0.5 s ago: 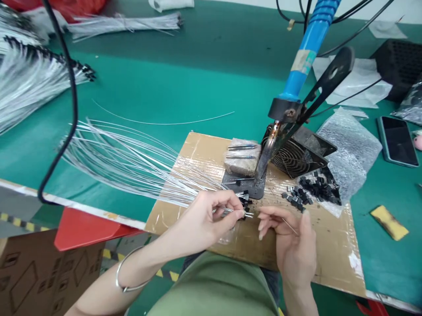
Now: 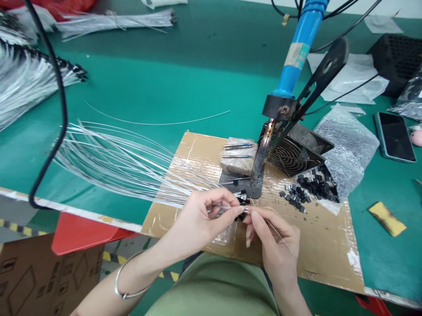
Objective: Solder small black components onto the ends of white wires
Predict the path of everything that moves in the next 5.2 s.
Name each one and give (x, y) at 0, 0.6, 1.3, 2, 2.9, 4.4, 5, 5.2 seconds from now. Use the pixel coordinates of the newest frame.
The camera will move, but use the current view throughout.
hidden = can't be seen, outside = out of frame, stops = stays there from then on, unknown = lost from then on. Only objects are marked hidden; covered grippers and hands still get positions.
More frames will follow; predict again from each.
thin silver solder wire: (281, 237) (281, 236) (278, 231) (279, 233) (281, 235) (280, 234) (282, 227) (281, 226)

